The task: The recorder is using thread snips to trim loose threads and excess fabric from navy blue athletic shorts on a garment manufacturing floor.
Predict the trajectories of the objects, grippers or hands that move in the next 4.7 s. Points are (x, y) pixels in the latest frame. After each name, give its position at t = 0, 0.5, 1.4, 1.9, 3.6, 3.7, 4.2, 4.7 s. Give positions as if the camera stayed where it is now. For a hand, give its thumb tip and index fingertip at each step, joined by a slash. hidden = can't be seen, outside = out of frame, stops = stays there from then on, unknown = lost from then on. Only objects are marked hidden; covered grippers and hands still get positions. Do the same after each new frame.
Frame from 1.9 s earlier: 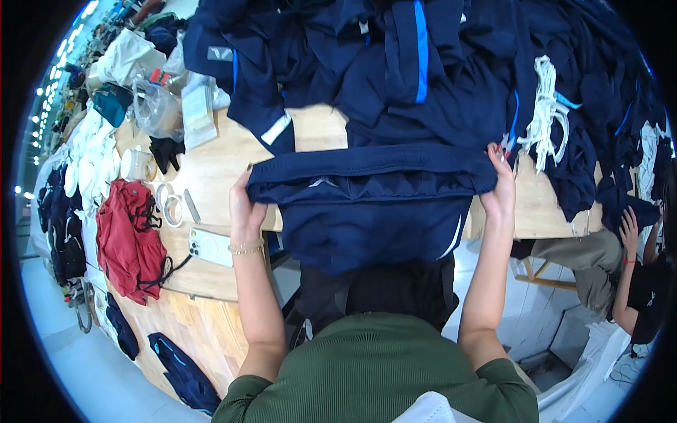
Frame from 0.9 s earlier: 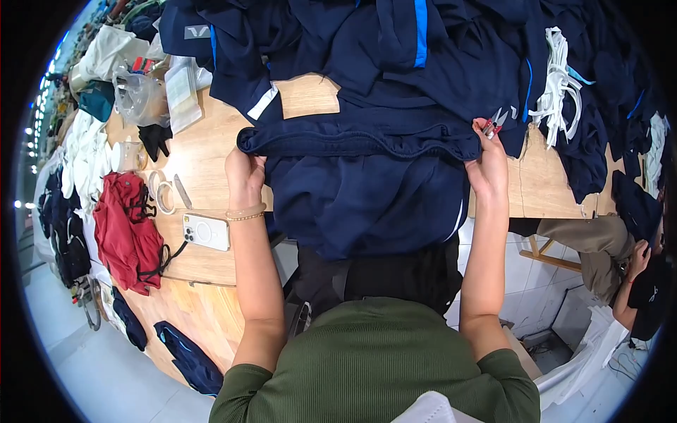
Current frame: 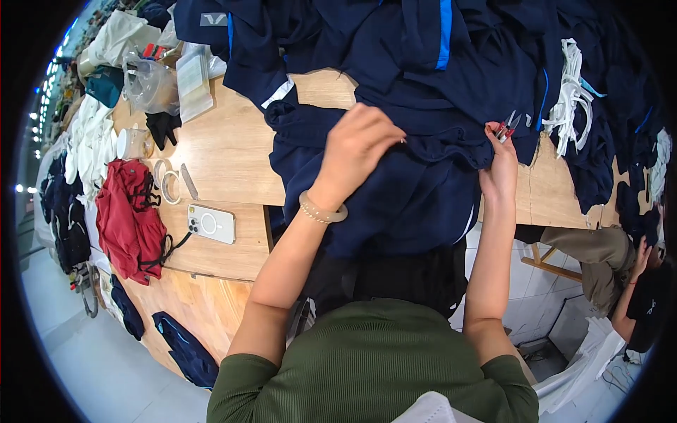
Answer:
navy athletic shorts with white stripe: (381, 182) (384, 180) (383, 176) (364, 176) (346, 186) (346, 187) (345, 187) (340, 190)
red-handled thread snips: (507, 128) (508, 128) (512, 131) (503, 126) (300, 121) (298, 121) (298, 118) (300, 126)
left hand: (389, 139)/(394, 131) (396, 202)/(399, 187) (294, 133)/(274, 107) (273, 125)/(269, 120) (284, 142)/(284, 137) unknown
right hand: (489, 130)/(488, 124) (489, 130)/(488, 124) (494, 138)/(493, 129) (493, 123)/(493, 110) (301, 122)/(314, 126) (301, 121)/(313, 126) (300, 117)/(315, 120) (303, 131)/(311, 123)

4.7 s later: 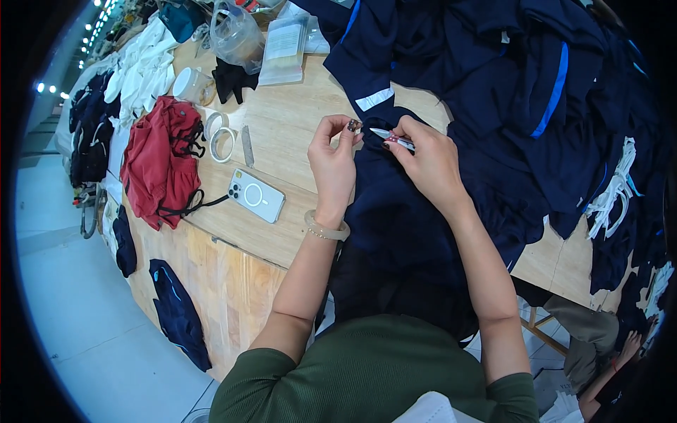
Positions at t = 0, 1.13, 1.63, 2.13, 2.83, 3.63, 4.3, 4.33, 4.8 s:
navy athletic shorts with white stripe: (413, 211) (428, 205) (426, 205) (428, 204) (430, 206) (436, 194) (432, 207) stops
red-handled thread snips: (391, 137) (464, 154) (460, 172) (459, 173) (456, 174) (393, 218) (443, 130) (444, 131) (426, 139)
left hand: (351, 124)/(353, 123) (390, 119)/(393, 115) (374, 118)/(373, 116) (351, 94)/(353, 97) (387, 126)/(388, 123) (386, 113)/(386, 112) (376, 111)/(379, 111) stops
right hand: (393, 143)/(404, 138) (466, 162)/(470, 160) (459, 179)/(464, 175) unknown

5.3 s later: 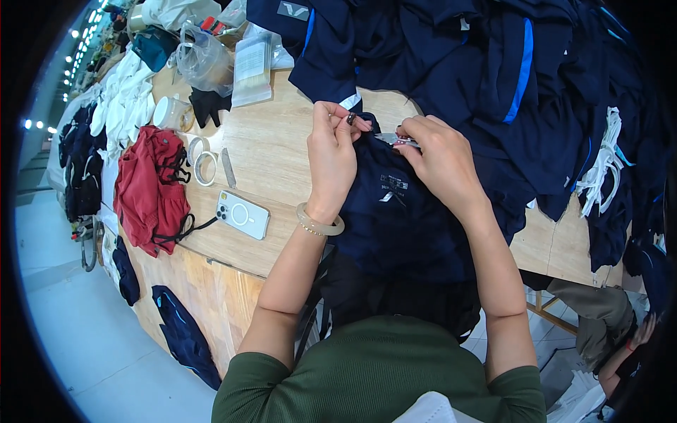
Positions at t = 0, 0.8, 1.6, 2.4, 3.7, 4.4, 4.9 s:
navy athletic shorts with white stripe: (408, 209) (431, 211) (428, 211) (433, 215) (447, 222) (439, 219) (444, 222)
red-handled thread snips: (397, 140) (547, 188) (526, 200) (481, 168) (552, 204) (521, 208) (519, 210)
left hand: (345, 116)/(348, 116) (371, 247)/(359, 243) (444, 164)/(445, 161) (446, 152)/(453, 154) (482, 144)/(483, 145) (471, 175)/(474, 163) (494, 186)/(498, 178)
right hand: (403, 146)/(411, 141) (545, 194)/(545, 182) (510, 198)/(526, 184) (488, 175)/(492, 165) (551, 207)/(549, 197) (508, 201)/(509, 200) (508, 206)/(510, 201)

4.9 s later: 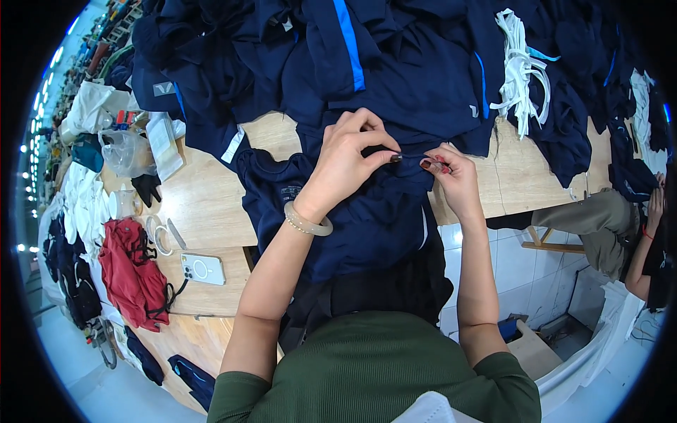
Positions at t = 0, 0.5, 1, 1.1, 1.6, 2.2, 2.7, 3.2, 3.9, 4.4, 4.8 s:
red-handled thread snips: (438, 164) (432, 145) (411, 143) (410, 143) (406, 139) (434, 128) (428, 128) (426, 130) (423, 134) (417, 135) (470, 104)
left hand: (388, 154)/(391, 145) (368, 126)/(370, 129) unknown
right hand: (423, 165)/(424, 159) (427, 152)/(436, 148) (415, 147)/(426, 139) (413, 147)/(424, 139) (410, 143)/(421, 136) (434, 132)/(442, 134) (429, 132)/(442, 132) (428, 133)/(439, 131) (429, 134)/(439, 132) (418, 137)/(429, 133) (473, 110)/(464, 114)

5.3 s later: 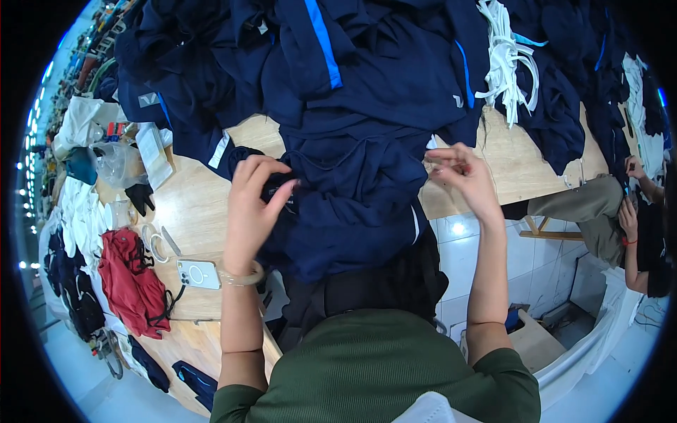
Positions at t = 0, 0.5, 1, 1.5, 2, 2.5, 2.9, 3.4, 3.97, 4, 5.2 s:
navy athletic shorts with white stripe: (338, 209) (323, 195) (313, 195) (303, 192) (320, 199) (312, 199) (306, 198) (319, 197) (314, 196) (314, 196) (309, 201)
red-handled thread snips: (442, 162) (423, 97) (466, 131) (405, 143) (442, 138) (418, 153) (403, 150) (421, 136) (424, 141) (424, 141) (422, 134)
left hand: (300, 190)/(293, 176) (259, 177)/(256, 167) (363, 160)/(356, 136) (361, 169)/(356, 147) (280, 174)/(274, 148) (211, 180)/(223, 177) (211, 161)/(221, 166) (241, 180)/(238, 180) (332, 206)/(343, 207) (332, 208)/(343, 209) (224, 161)/(238, 165)
right hand: (440, 160)/(438, 164) (394, 113)/(389, 91) (444, 128)/(437, 119) (381, 148)/(374, 147) (419, 143)/(415, 141) (407, 148)/(400, 158) (394, 149)/(389, 156) (417, 128)/(404, 128) (421, 131)/(408, 132) (421, 131)/(408, 132) (420, 137)/(406, 132)

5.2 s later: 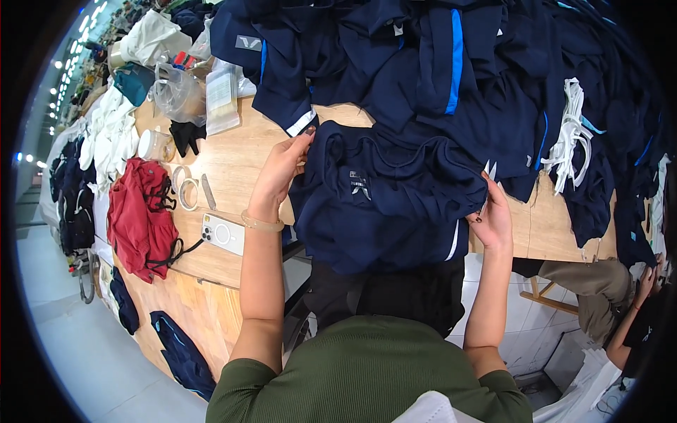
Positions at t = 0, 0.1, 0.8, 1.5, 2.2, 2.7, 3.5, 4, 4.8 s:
navy athletic shorts with white stripe: (383, 201) (384, 200) (398, 206) (396, 215) (396, 204) (399, 192) (398, 192) (396, 201) (396, 209)
red-handled thread snips: (489, 177) (488, 175) (546, 179) (539, 184) (531, 173) (540, 179) (535, 182) (552, 207) (488, 219)
left hand: (307, 134)/(317, 143) (314, 138)/(322, 145) (230, 150)/(242, 139) (278, 163)/(289, 159) (265, 149)/(280, 143) (258, 148)/(265, 145) (273, 144)/(277, 132) (248, 165)/(242, 141) (358, 225)/(350, 210)
right hand: (486, 178)/(476, 170) (487, 178)/(478, 170) (541, 177)/(537, 177) (525, 182)/(513, 183) (529, 171)/(519, 166) (554, 175)/(551, 144) (536, 173)/(535, 147) (544, 202)/(553, 191) (484, 216)/(491, 192)

